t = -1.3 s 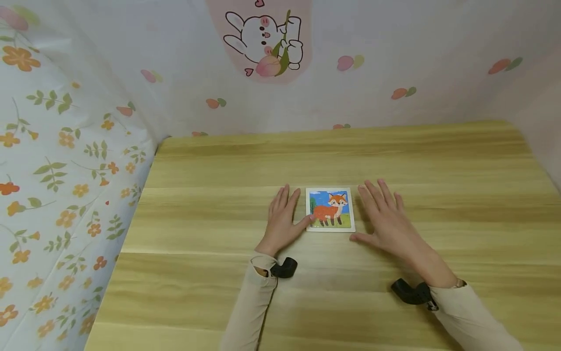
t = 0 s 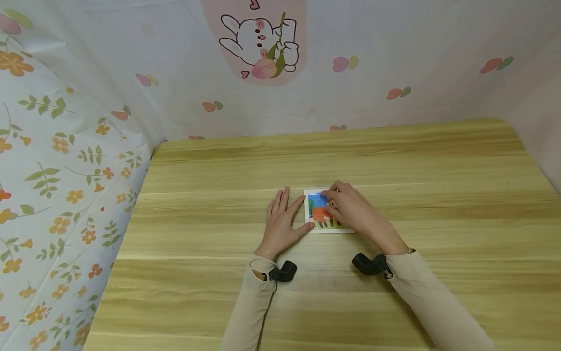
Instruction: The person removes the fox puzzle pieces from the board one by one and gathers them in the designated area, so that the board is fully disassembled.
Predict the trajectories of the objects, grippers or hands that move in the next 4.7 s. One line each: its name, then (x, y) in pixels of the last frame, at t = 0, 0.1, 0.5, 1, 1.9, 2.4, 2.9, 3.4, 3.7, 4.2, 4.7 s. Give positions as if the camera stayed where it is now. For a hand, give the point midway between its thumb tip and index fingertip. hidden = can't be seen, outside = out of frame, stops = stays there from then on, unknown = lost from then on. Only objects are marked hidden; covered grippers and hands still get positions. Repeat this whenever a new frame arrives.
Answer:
sky and treetop corner puzzle piece: (314, 199) (314, 199) (314, 199) (314, 199) (314, 199) (314, 199) (314, 199) (316, 198) (315, 198) (315, 197) (352, 184)
right hand: (327, 201) (325, 200) (323, 199) (323, 200) (326, 197) (326, 198) (326, 199) (324, 199) (323, 198) (320, 198) (359, 185)

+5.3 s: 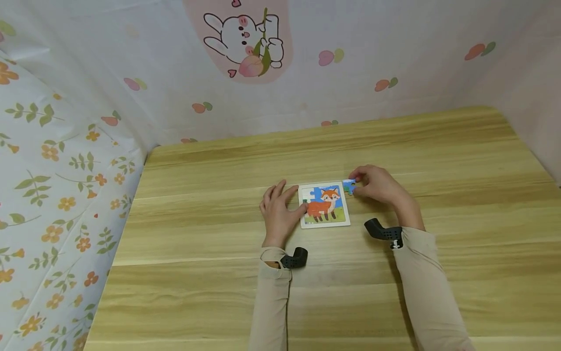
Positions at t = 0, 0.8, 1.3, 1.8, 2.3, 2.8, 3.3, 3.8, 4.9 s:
right hand: (357, 186) (355, 187) (354, 186) (355, 187) (356, 178) (334, 193) (331, 194) stops

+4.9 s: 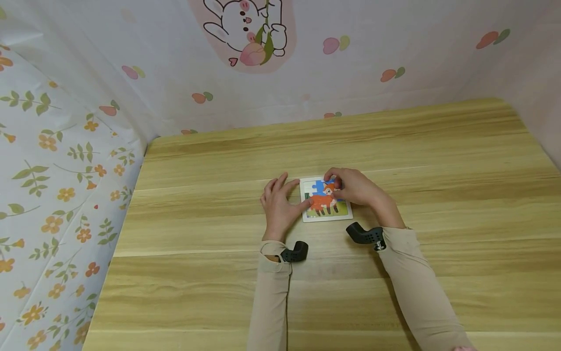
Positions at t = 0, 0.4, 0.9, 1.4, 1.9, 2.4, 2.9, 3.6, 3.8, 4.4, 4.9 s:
sky and fox ear puzzle piece: (322, 185) (322, 185) (322, 185) (322, 185) (322, 185) (322, 185) (323, 185) (322, 185) (324, 184) (338, 177) (355, 176)
right hand: (332, 189) (332, 188) (332, 188) (333, 187) (333, 188) (333, 188) (333, 185) (333, 184) (334, 183) (349, 176) (366, 174)

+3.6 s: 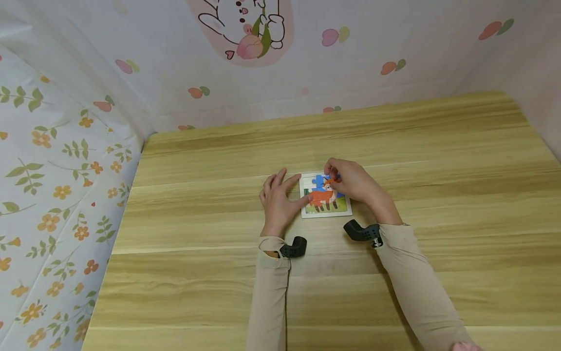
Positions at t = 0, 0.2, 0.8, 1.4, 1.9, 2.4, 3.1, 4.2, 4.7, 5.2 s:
sky and fox ear puzzle piece: (322, 180) (323, 179) (338, 173) (354, 171) (366, 171) (369, 173) (367, 173) (366, 173) (366, 173) hidden
right hand: (332, 179) (333, 178) (349, 171) (366, 169) (377, 170) (380, 171) (377, 171) (379, 165) (371, 154) (342, 180)

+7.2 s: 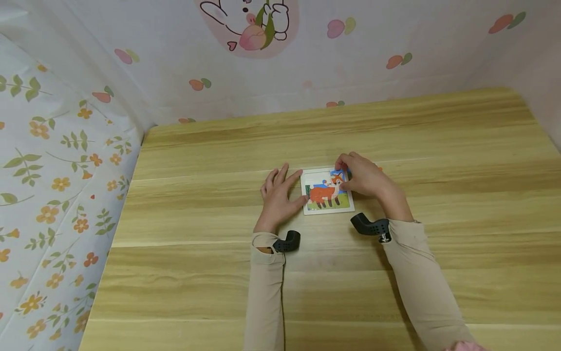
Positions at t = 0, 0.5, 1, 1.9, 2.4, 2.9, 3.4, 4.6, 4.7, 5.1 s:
fox head corner puzzle piece: (337, 176) (338, 177) (338, 177) (358, 168) (379, 163) (394, 162) (394, 166) (389, 169) stops
right hand: (342, 179) (343, 179) (344, 177) (364, 168) (386, 161) (400, 161) (399, 165) stops

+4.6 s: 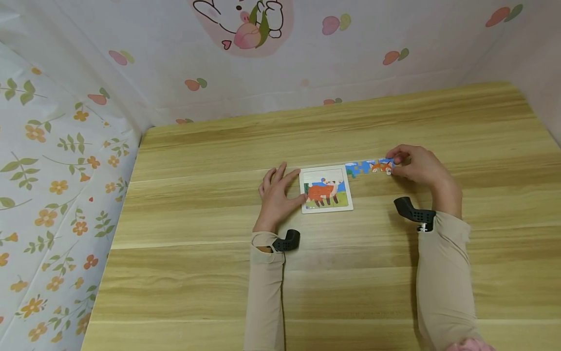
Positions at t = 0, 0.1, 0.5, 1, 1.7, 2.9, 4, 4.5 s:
tree and fox back puzzle piece: (310, 189) (310, 189) (310, 189) (310, 189) (310, 189) (311, 191) (315, 182) (359, 181)
right hand: (393, 165) (393, 164) (395, 162) (370, 165) (320, 190) (320, 189) (322, 181) (370, 181)

